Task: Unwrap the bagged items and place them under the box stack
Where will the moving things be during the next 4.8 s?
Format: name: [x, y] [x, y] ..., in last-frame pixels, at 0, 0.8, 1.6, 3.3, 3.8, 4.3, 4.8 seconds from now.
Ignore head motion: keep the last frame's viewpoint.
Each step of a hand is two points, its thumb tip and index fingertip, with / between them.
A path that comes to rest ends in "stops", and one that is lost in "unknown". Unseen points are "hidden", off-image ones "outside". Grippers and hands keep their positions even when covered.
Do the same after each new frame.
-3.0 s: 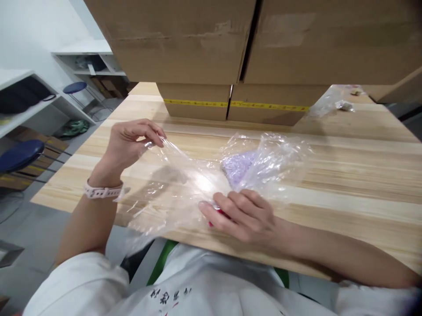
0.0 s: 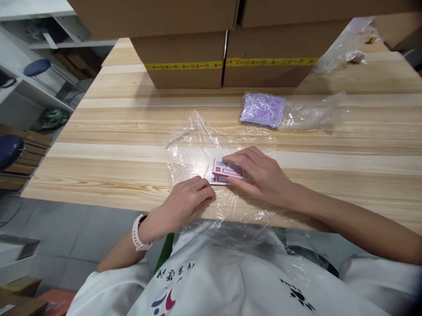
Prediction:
small red and white box: [226, 172] [240, 160] [239, 170] hidden hidden hidden hidden
clear plastic wrap of the small box: [218, 176] [215, 178] [225, 160] hidden [342, 47] stops
purple patterned packet: [262, 110] [262, 110] [262, 110] [262, 110] [262, 110] [255, 109] [231, 146]
clear plastic wrap of the purple packet: [297, 111] [297, 111] [297, 111] [297, 111] [297, 111] [301, 106] [265, 141]
left hand: [212, 197]/[211, 202] [206, 179]/[203, 183] [235, 164]/[225, 154] [337, 160]/[322, 167] [337, 166]/[322, 169] [263, 146]/[268, 145] [236, 155]/[230, 123]
right hand: [228, 177]/[224, 164] [241, 174]/[230, 148] [240, 178]/[230, 157] unknown

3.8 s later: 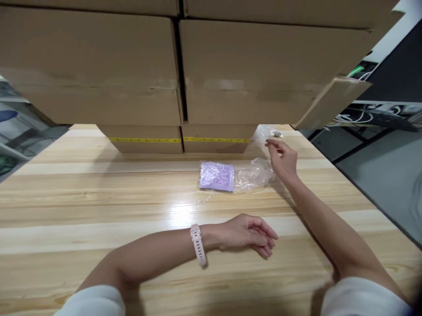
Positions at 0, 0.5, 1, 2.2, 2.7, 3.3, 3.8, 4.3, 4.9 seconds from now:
purple patterned packet: [216, 176] [211, 177] [185, 223] [181, 213] [185, 216] [186, 215] [187, 220] [179, 226] [189, 219]
clear plastic wrap of the purple packet: [241, 176] [244, 177] [216, 218] [185, 214] [188, 213] [204, 209] [194, 221] [187, 225] [205, 201]
left hand: [278, 246]/[274, 240] [213, 226]/[218, 223] [186, 241]/[183, 198] [72, 176]/[72, 181] [185, 246]/[189, 203] [182, 230]/[188, 206] [183, 235]/[187, 210] [152, 215]/[151, 219] [190, 238]/[195, 218]
right hand: [267, 146]/[260, 142] [215, 183]/[213, 166] [190, 248]/[184, 242] [197, 241]/[186, 228] [209, 223]/[198, 208] unknown

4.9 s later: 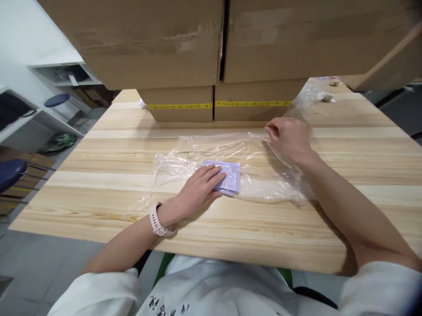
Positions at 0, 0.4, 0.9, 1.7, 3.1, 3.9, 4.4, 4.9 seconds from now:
purple patterned packet: [222, 176] [222, 178] [221, 179] [224, 179] [214, 183] [223, 164] [227, 204] [216, 186]
clear plastic wrap of the purple packet: [234, 167] [221, 160] [221, 164] [232, 175] [230, 201] [228, 204] [197, 179] [202, 183]
left hand: [222, 192]/[227, 176] [221, 192]/[227, 177] [224, 194]/[228, 169] [220, 192]/[223, 176] [185, 219]/[196, 182] [208, 187]/[208, 174] [177, 148]/[179, 156] [210, 192]/[213, 161]
right hand: [266, 127]/[264, 132] [230, 174]/[227, 168] [231, 180]/[234, 178] [259, 248]/[257, 263] [226, 195]/[213, 180] [232, 165]/[229, 168] [231, 197]/[242, 204] [224, 181]/[223, 188]

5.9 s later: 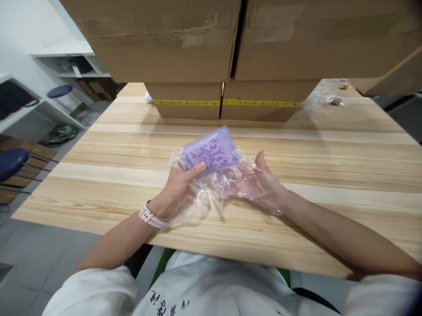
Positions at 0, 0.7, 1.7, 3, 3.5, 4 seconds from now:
purple patterned packet: [210, 153] [224, 156] [320, 94] [299, 94] hidden hidden
clear plastic wrap of the purple packet: [218, 184] [220, 195] [299, 114] [296, 115] [306, 103] [310, 101]
left hand: [209, 162]/[203, 150] [229, 174]/[226, 171] [237, 176]/[237, 174] [304, 122]/[305, 108] [304, 122]/[305, 95] [304, 124]/[313, 97]
right hand: [253, 148]/[214, 165] [226, 170]/[219, 169] [333, 84]/[336, 78] [291, 95]/[299, 87] unknown

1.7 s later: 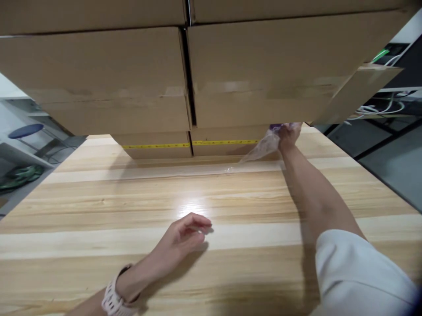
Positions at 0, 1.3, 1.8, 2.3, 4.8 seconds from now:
purple patterned packet: [277, 129] [261, 128] hidden hidden hidden
clear plastic wrap of the purple packet: [265, 145] [262, 146] [268, 137] [271, 135] hidden
left hand: [208, 232]/[210, 225] [270, 153]/[269, 141] [270, 153]/[265, 130] [271, 155]/[272, 132] unknown
right hand: [284, 122]/[285, 118] [255, 129]/[260, 122] unknown

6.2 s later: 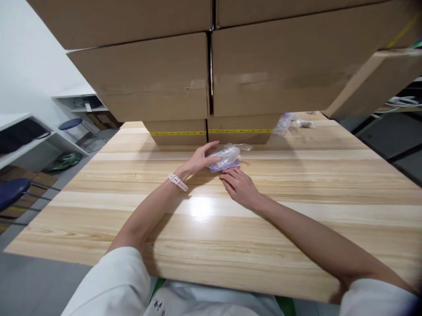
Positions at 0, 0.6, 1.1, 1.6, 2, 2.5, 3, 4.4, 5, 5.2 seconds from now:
dark item in clear plastic wrap: [226, 155] [208, 185] [207, 192] [211, 195] [207, 187] [210, 187] [203, 180] [202, 180] [208, 201] [208, 200]
left hand: [223, 159]/[221, 142] [204, 190]/[205, 185] [200, 180]/[202, 176] [178, 180]/[175, 177] [154, 169]/[152, 164] [178, 172]/[171, 169] [159, 168]/[149, 178] [192, 185]/[195, 166] [198, 205]/[199, 201] [198, 203]/[201, 189]
right hand: [223, 180]/[217, 180] [220, 188]/[221, 168] [219, 184]/[215, 178] [241, 178]/[236, 180] [248, 176]/[251, 185] [251, 174]/[254, 180] [264, 165]/[271, 169] [208, 183]/[203, 170] [226, 209]/[219, 204] [218, 206]/[211, 193]

